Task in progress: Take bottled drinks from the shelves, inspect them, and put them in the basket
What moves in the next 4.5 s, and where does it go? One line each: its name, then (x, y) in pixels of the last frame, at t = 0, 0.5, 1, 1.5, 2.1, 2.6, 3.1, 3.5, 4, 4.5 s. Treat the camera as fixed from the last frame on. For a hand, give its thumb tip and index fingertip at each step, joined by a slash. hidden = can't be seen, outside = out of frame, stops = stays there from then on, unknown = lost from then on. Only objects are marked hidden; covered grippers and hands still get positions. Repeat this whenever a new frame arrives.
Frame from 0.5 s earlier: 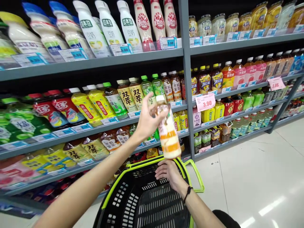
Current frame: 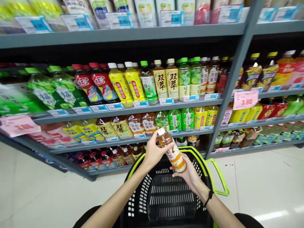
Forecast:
jasmine honey tea bottle with white cap: (172, 151) (164, 159) (162, 164) (160, 159) (160, 163) (166, 167) (166, 170) (164, 163) (164, 162) (167, 164)
left hand: (173, 143)/(165, 131) (152, 152)/(150, 145) (149, 158)/(150, 148) (150, 152)/(151, 144) (153, 156)/(152, 142) (157, 159)/(156, 143) (155, 158)/(157, 145) (155, 155)/(154, 143) (156, 156)/(156, 143) (156, 158)/(157, 142)
right hand: (183, 154)/(176, 154) (163, 167)/(166, 161) (154, 178)/(160, 166) (156, 171)/(159, 165) (156, 176)/(155, 171) (168, 165)/(159, 170) (167, 165)/(155, 181) (165, 162)/(160, 167) (158, 170)/(165, 167) (167, 164)/(159, 174)

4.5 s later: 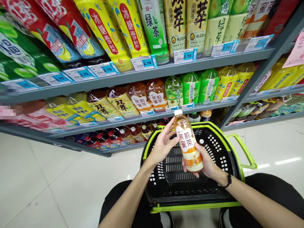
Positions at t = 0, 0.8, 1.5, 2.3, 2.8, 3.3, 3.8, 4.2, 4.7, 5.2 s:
jasmine honey tea bottle with white cap: (187, 142) (183, 140) (190, 144) (190, 155) (183, 146) (188, 155) (187, 158) (180, 145) (174, 142) (171, 144)
left hand: (180, 138)/(176, 117) (183, 138)/(176, 123) (184, 139)/(183, 125) (191, 153)/(180, 137) (187, 146)/(172, 132) (190, 149)/(177, 138) (190, 149)/(176, 138) (176, 130)/(174, 125) (163, 124)/(170, 121) (163, 127)/(166, 124)
right hand: (193, 143)/(182, 154) (189, 139)/(178, 149) (195, 137)/(179, 153) (191, 143)/(178, 170) (188, 138)/(176, 144) (189, 145)/(176, 163) (187, 146)/(175, 167) (186, 145)/(174, 152) (183, 157)/(178, 142) (178, 164)/(179, 142)

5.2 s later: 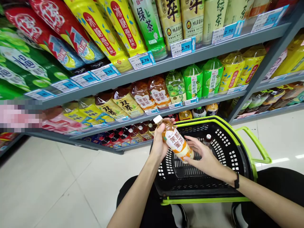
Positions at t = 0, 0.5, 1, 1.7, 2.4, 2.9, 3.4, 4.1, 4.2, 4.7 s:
left hand: (165, 124)/(169, 120) (176, 133)/(174, 124) (157, 121)/(159, 118) (156, 119)/(160, 117) (154, 118)/(163, 119) (150, 119)/(164, 118) (149, 120)/(164, 115) (152, 116)/(166, 118) (150, 117)/(166, 118) (149, 119)/(163, 119)
right hand: (184, 159)/(183, 138) (186, 156)/(185, 138) (192, 143)/(180, 147) (186, 152)/(187, 147) (192, 150)/(195, 139) (188, 153)/(194, 142) (193, 142)/(184, 150) (182, 163)/(188, 150) (183, 161)/(190, 154) (185, 156)/(178, 158)

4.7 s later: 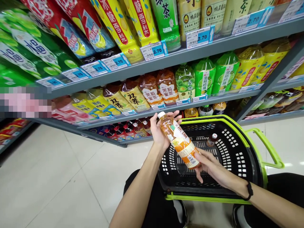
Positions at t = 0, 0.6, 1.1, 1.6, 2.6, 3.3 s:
jasmine honey tea bottle with white cap: (180, 141) (183, 137) (182, 136) (184, 138) (190, 145) (195, 144)
left hand: (158, 113)/(173, 114) (162, 114)/(175, 112) (163, 114)/(174, 112) (166, 114)/(175, 113) (180, 119)/(183, 118) (200, 138)/(196, 140)
right hand: (194, 153)/(186, 155) (194, 156)/(193, 150) (195, 150)/(189, 149) (199, 148)/(191, 151) (201, 144)/(192, 164) (198, 173)/(195, 171)

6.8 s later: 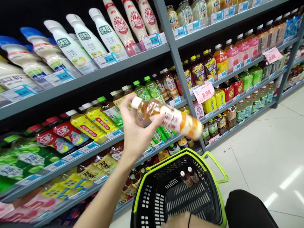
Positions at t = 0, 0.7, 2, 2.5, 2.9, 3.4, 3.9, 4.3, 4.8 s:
jasmine honey tea bottle with white cap: (169, 118) (163, 180) (154, 194) (156, 195) (157, 195) (157, 196) (159, 192) (162, 187) (160, 190)
left hand: (167, 118)/(144, 96) (147, 175)/(146, 166) (140, 186)/(144, 178) (142, 185)/(145, 178) (143, 182)/(147, 178) (144, 182)/(146, 179) (139, 182)/(146, 176) (140, 179)/(146, 173) (142, 182)/(145, 173)
right hand: outside/(152, 222) (155, 188)/(157, 188) (149, 204)/(150, 207) (149, 206)/(152, 207) (150, 205)/(154, 209) (150, 203)/(153, 210) (154, 196)/(151, 208) (159, 189)/(150, 205) (152, 198)/(153, 205)

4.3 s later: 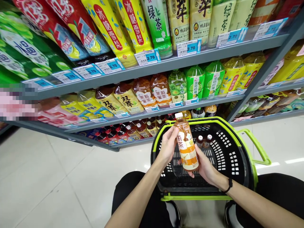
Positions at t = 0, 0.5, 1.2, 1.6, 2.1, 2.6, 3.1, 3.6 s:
jasmine honey tea bottle with white cap: (186, 142) (185, 144) (184, 144) (186, 144) (190, 148) (188, 147) (190, 149) (188, 147)
left hand: (179, 127)/(182, 124) (182, 132)/(179, 124) (176, 131)/(174, 121) (183, 136)/(179, 126) (185, 137)/(184, 129) (187, 139)/(180, 126) (186, 138)/(184, 127) (186, 141)/(179, 126)
right hand: (194, 144)/(180, 154) (189, 151)/(184, 156) (192, 146)/(183, 162) (193, 143)/(185, 157) (194, 148)/(185, 161) (193, 145)/(185, 149) (193, 147)/(185, 159) (193, 146)/(185, 148)

